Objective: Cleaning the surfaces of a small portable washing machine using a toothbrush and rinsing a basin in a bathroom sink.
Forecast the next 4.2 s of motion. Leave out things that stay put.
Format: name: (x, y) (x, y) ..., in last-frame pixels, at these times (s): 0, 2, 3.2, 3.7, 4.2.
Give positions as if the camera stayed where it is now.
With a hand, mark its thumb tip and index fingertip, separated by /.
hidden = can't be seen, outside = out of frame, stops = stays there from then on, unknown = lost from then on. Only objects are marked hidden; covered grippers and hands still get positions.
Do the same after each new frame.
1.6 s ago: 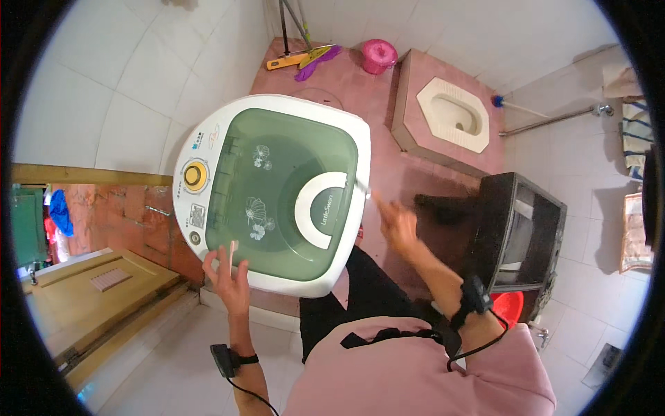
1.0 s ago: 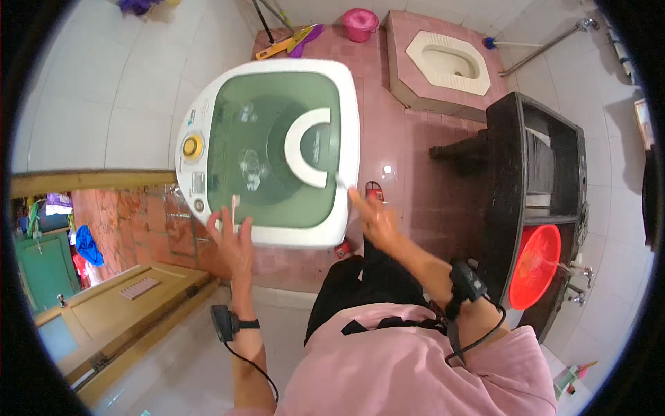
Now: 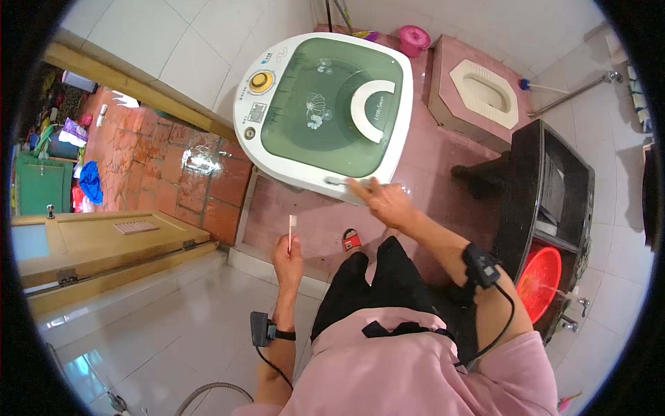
pink and white toothbrush: (291, 233) (506, 247) (388, 203) (326, 124) (418, 167)
red plastic basin: (538, 283) (515, 279) (478, 166) (431, 118) (496, 162)
left hand: (295, 241)/(295, 237) (500, 259)/(497, 258) (402, 197)/(409, 197) (342, 136)/(347, 130) (428, 177)/(434, 170)
right hand: (374, 201)/(353, 181) (522, 318)/(520, 315) (547, 183)/(543, 168) (508, 135)/(502, 120) (555, 181)/(551, 170)

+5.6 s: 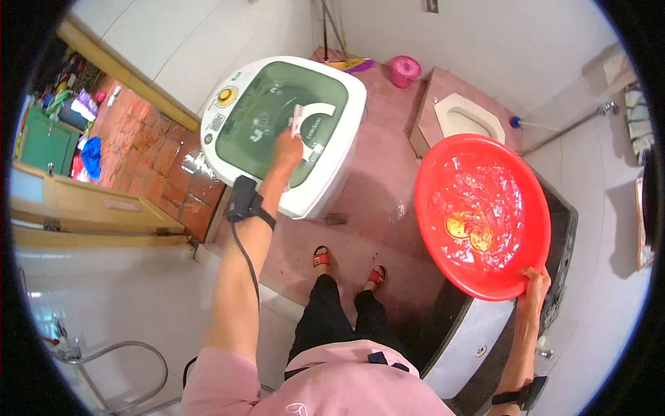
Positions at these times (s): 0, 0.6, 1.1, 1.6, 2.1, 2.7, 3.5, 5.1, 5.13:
pink and white toothbrush: (296, 122) (307, 132) (296, 115) (226, 74) (150, 39) (136, 233) (204, 274) (240, 317) (238, 315)
red plastic basin: (482, 216) (456, 246) (439, 256) (434, 235) (330, 140) (397, 113) (387, 123) (374, 85) (359, 85)
translucent green washing machine lid: (281, 123) (281, 123) (278, 124) (201, 71) (207, 68) (214, 66) stops
left hand: (298, 135)/(297, 130) (302, 142)/(300, 129) (302, 130)/(291, 121) (174, 41)/(185, 41) (165, 45)/(160, 55) (149, 226)/(149, 223) (214, 271)/(215, 267) (244, 310)/(244, 307) (242, 308)/(242, 305)
right hand: (525, 272)/(527, 258) (498, 299)/(503, 285) (482, 307)/(487, 293) (478, 292)/(487, 274) (420, 143)/(422, 123) (472, 137)/(471, 131) (468, 120)/(464, 114) (435, 40)/(434, 17) (411, 34)/(407, 8)

